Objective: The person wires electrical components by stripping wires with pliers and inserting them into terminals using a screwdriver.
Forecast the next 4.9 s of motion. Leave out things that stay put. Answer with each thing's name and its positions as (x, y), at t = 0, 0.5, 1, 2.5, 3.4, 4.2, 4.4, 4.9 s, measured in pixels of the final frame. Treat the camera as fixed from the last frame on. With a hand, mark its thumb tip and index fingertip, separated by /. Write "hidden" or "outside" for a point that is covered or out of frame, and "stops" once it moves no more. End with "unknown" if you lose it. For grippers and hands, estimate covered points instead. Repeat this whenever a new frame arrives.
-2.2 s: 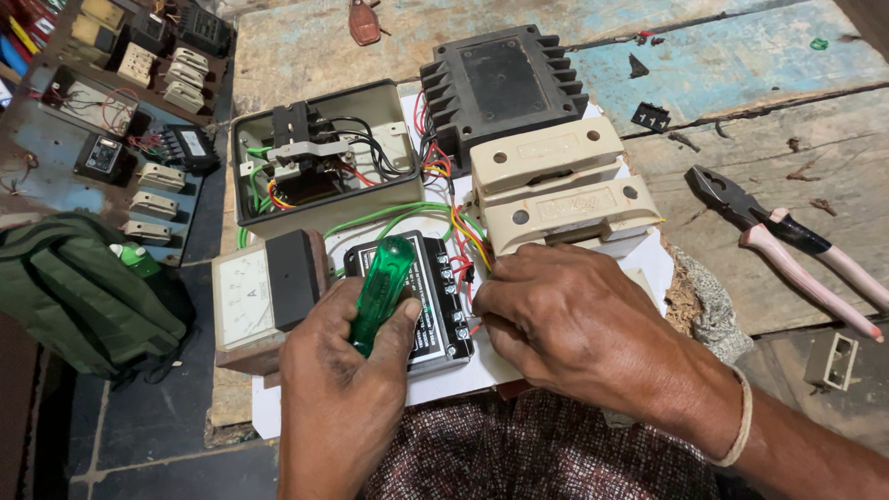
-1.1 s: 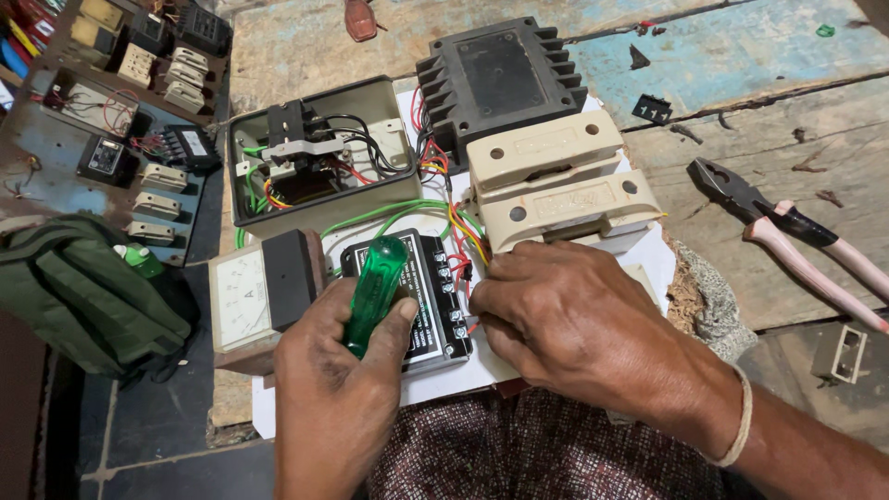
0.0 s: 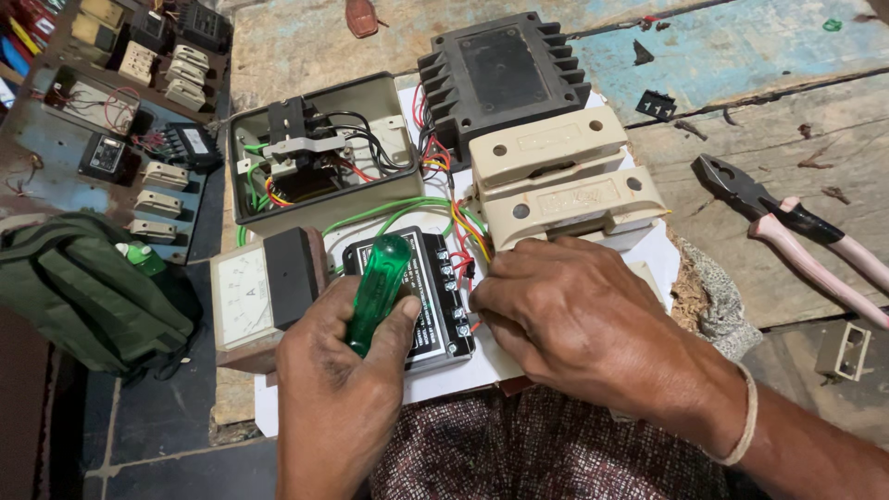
green-handled screwdriver: (374, 303) (374, 301) (373, 303) (404, 338) (409, 315) (213, 299) (267, 289) (296, 291)
left hand: (414, 306)/(414, 313) (412, 304)/(412, 311) (414, 304)/(414, 315) (392, 374)/(375, 322) (397, 357)/(385, 299) outside/(303, 297) (87, 349)/(343, 284) (145, 317)/(370, 308)
right hand: (494, 332)/(486, 310) (489, 330)/(484, 307) (486, 329)/(482, 308) (480, 322)/(466, 259) (478, 329)/(443, 249) (476, 328)/(447, 222) stops

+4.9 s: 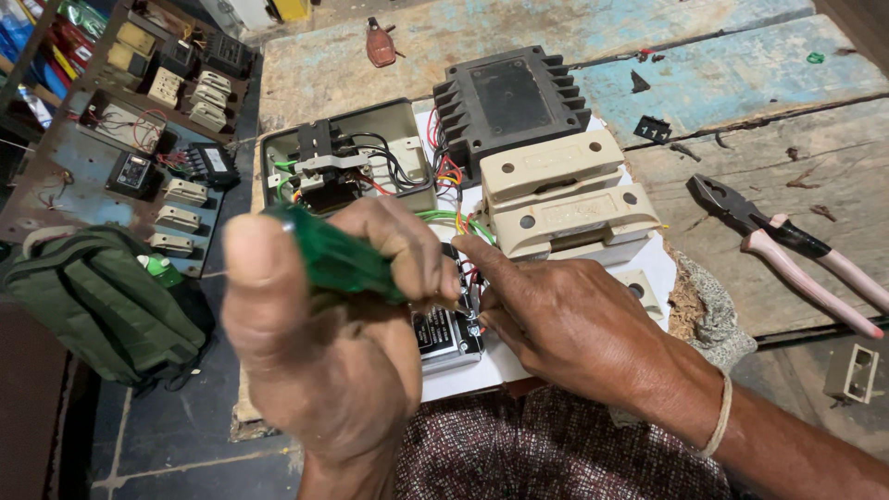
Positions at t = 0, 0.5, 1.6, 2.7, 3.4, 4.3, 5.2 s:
green-handled screwdriver: (354, 267) (367, 235) (374, 210) (382, 240) (390, 250) hidden hidden
left hand: (253, 273)/(407, 289) (277, 209)/(389, 245) (238, 110)/(337, 162) (279, 78)/(374, 204) (300, 53)/(415, 145) (400, 49)/(433, 183) (412, 69)/(456, 194)
right hand: (487, 323)/(458, 224) (488, 323)/(453, 223) (492, 320)/(456, 225) (492, 320)/(456, 225) (490, 322)/(454, 230) (481, 317)/(465, 236) (491, 313)/(475, 260)

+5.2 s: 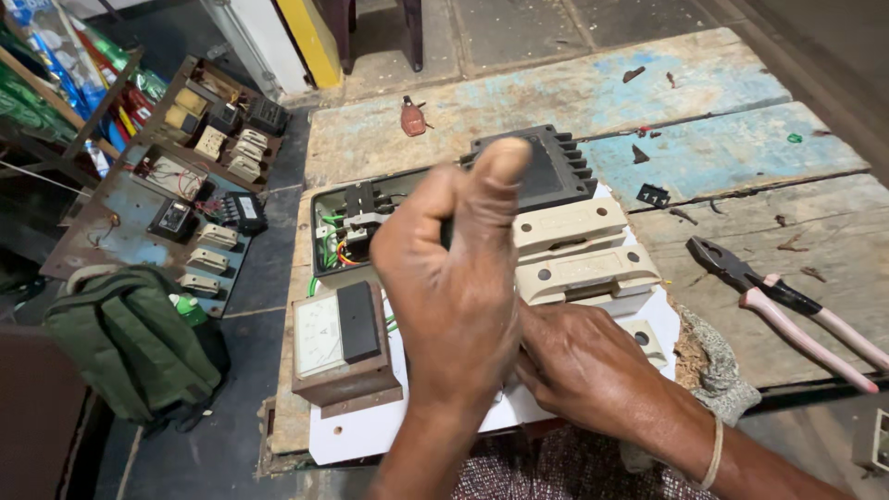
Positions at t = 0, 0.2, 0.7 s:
left hand: (505, 172)/(513, 253) (555, 200)/(511, 298) (528, 220)/(501, 297)
right hand: (518, 357)/(504, 308) (513, 358)/(516, 336) (518, 355)/(525, 339)

